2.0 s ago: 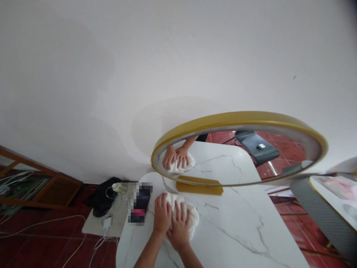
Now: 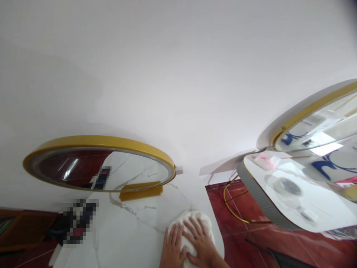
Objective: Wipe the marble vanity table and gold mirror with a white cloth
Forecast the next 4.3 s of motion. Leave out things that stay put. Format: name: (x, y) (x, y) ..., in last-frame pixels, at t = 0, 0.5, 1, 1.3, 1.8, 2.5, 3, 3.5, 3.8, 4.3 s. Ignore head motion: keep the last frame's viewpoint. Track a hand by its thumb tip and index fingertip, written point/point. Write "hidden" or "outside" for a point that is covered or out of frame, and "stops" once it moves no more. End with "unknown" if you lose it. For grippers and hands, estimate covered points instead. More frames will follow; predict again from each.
white cloth: (190, 235) (186, 198) (190, 186) (195, 198) (199, 235) (162, 251) (101, 266) (100, 255) (110, 225) (110, 208)
left hand: (184, 244)/(184, 228) (177, 200)/(177, 188) (181, 186)/(180, 176) (188, 199)/(187, 187) (189, 239)/(189, 221) (150, 267)/(154, 243) outside/(93, 260) (90, 260)/(92, 242) (103, 223)/(107, 209) (107, 200)/(110, 191)
right hand: (190, 256)/(183, 232) (180, 203)/(176, 190) (184, 189)/(181, 178) (191, 200)/(187, 189) (194, 241)/(190, 223) (157, 263)/(157, 244) outside/(97, 261) outside/(103, 248) (111, 248)/(113, 221) (108, 225)/(115, 199)

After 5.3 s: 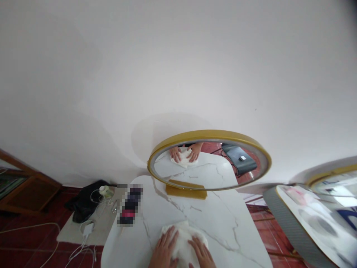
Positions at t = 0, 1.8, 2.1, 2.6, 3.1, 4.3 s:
white cloth: (183, 243) (237, 250) (244, 251) (236, 213) (230, 197) (213, 251)
right hand: (188, 266)/(187, 244) outside/(245, 257) outside/(254, 253) (241, 224)/(239, 208) (233, 204)/(231, 192) unknown

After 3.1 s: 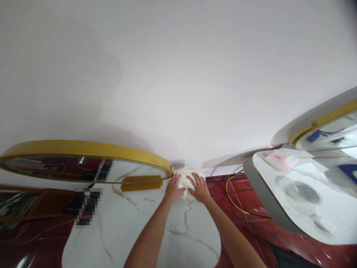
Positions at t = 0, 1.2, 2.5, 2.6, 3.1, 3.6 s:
white cloth: (187, 182) (156, 239) (137, 231) (133, 225) (131, 228) (139, 230)
left hand: (184, 187)/(180, 176) (145, 258)/(149, 231) (124, 249)/(127, 227) (123, 235)/(125, 216) (122, 238)/(124, 220) (131, 244)/(133, 224)

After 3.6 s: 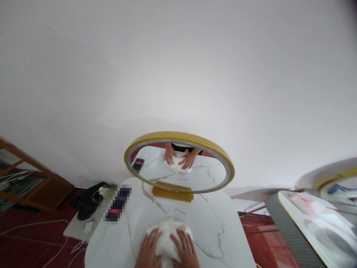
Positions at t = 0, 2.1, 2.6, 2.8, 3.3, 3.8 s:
white cloth: (168, 241) (138, 220) (140, 200) (139, 212) (139, 204) (149, 224)
left hand: (159, 256)/(162, 234) (136, 227)/(141, 210) (138, 204)/(144, 190) (137, 216)/(141, 202) (138, 207)/(144, 194) (140, 228)/(144, 214)

